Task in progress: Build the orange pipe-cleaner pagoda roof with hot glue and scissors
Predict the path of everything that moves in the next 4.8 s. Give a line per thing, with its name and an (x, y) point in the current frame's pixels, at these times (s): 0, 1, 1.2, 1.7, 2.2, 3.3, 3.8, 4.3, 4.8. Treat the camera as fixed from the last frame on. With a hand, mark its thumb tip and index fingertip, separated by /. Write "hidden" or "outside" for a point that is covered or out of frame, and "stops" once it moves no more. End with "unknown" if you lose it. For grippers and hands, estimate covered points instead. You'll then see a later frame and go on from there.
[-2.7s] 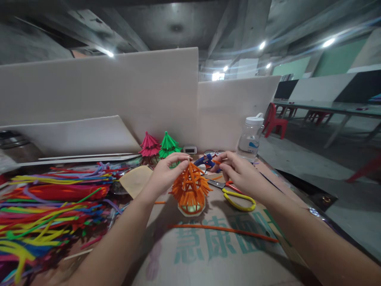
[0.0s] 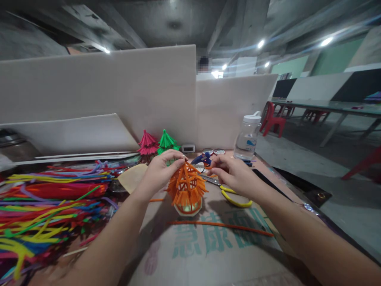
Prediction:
short orange pipe cleaner: (210, 170) (200, 177) (198, 176) (198, 175) (203, 163) (205, 158) (201, 169) (218, 157) (208, 159)
left hand: (185, 159)/(186, 162) (199, 177)/(199, 176) (195, 179)/(197, 178) (186, 168)/(185, 171) (181, 160)/(182, 161) (178, 156)/(181, 155) (194, 166)/(196, 169) (193, 166)/(193, 168) (186, 161)/(187, 161)
right hand: (212, 169)/(211, 171) (201, 177)/(201, 179) (200, 179)/(198, 181) (209, 178)/(209, 183) (210, 171)/(213, 177) (213, 163)/(210, 166) (202, 178)/(200, 171) (214, 163)/(213, 169) (211, 165)/(207, 166)

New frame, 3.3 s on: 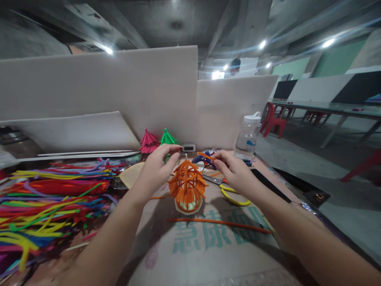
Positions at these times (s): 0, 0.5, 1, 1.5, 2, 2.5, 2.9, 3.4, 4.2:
blue hot glue gun: (202, 158) (202, 158) (202, 158) (202, 158) (202, 158) (202, 158) (202, 158) (206, 158) (216, 153)
short orange pipe cleaner: (206, 156) (202, 167) (218, 155) (209, 157) (200, 180) (203, 200) (194, 172) (175, 159) (172, 160)
left hand: (180, 154)/(182, 153) (195, 164)/(196, 167) (193, 163)/(194, 166) (187, 159)/(188, 159) (191, 165)/(192, 167) (190, 164)/(192, 169) (186, 156)/(187, 160) (188, 157)/(190, 156) (186, 158)/(186, 162)
right hand: (213, 161)/(210, 164) (203, 176)/(201, 169) (214, 161)/(213, 167) (211, 163)/(208, 164) (200, 178)/(202, 184) (196, 185)/(202, 196) (199, 178)/(207, 190) (217, 165)/(216, 156) (209, 159)/(208, 160)

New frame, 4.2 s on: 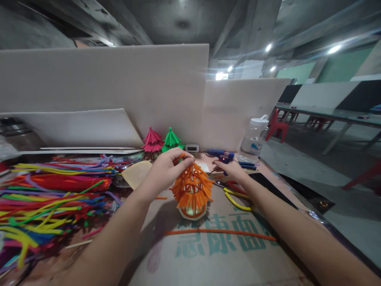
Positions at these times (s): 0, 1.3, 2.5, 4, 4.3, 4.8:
blue hot glue gun: (221, 155) (226, 182) stops
right hand: (213, 161)/(212, 161) (215, 188)/(219, 187) (214, 187)/(221, 187) (215, 187)/(222, 188) stops

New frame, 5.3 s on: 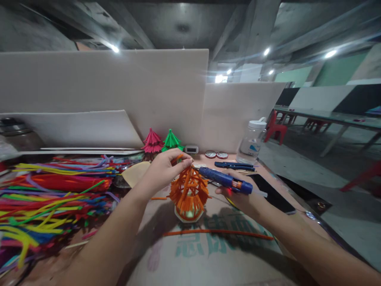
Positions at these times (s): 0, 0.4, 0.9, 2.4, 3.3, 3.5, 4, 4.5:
left hand: (192, 161)/(191, 164) (190, 159)/(189, 162) (191, 160)/(191, 162) (193, 160)/(192, 163) (192, 160)/(192, 162) (192, 160)/(192, 162) (191, 160)/(191, 163) (185, 153)/(186, 159)
right hand: (214, 187)/(217, 185) (220, 187)/(221, 188) (223, 193)/(220, 181) (220, 197)/(217, 187) stops

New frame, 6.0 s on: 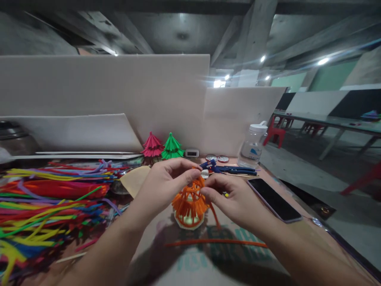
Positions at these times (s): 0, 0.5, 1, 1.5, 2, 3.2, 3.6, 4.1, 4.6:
short orange pipe cleaner: (211, 206) (226, 209) (231, 224) (228, 229) (227, 228) (211, 222) (215, 225) (211, 220) (214, 220)
left hand: (202, 172)/(201, 174) (199, 174)/(197, 179) (192, 165)/(194, 164) (198, 168)/(198, 166) (198, 168)/(198, 169) (198, 168)/(198, 169) (198, 168)/(198, 169) (198, 168)/(199, 168) (202, 179)/(197, 173)
right hand: (201, 188)/(203, 197) (207, 191)/(209, 199) (207, 188)/(213, 200) (205, 194)/(213, 206) (205, 193)/(213, 204) (204, 203)/(209, 213) (207, 206)/(213, 217) (206, 204)/(209, 216) (214, 188)/(214, 194)

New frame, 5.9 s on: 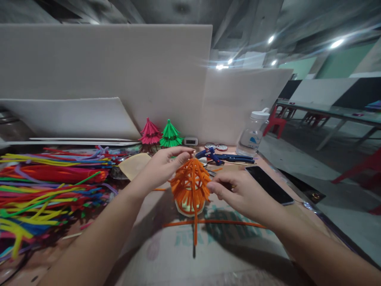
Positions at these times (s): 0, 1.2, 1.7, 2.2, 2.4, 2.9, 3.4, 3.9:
short orange pipe cleaner: (195, 209) (196, 208) (195, 206) (196, 208) (203, 205) (211, 205) stops
left hand: (192, 154)/(194, 154) (177, 144)/(176, 155) (181, 149)/(188, 142) (195, 157)/(195, 161) stops
right hand: (206, 182)/(220, 198) (204, 186)/(212, 201) (207, 187)/(205, 196) (202, 190)/(207, 205) (200, 191)/(205, 204) (202, 185)/(205, 197) (199, 186)/(202, 198) (202, 187)/(205, 199)

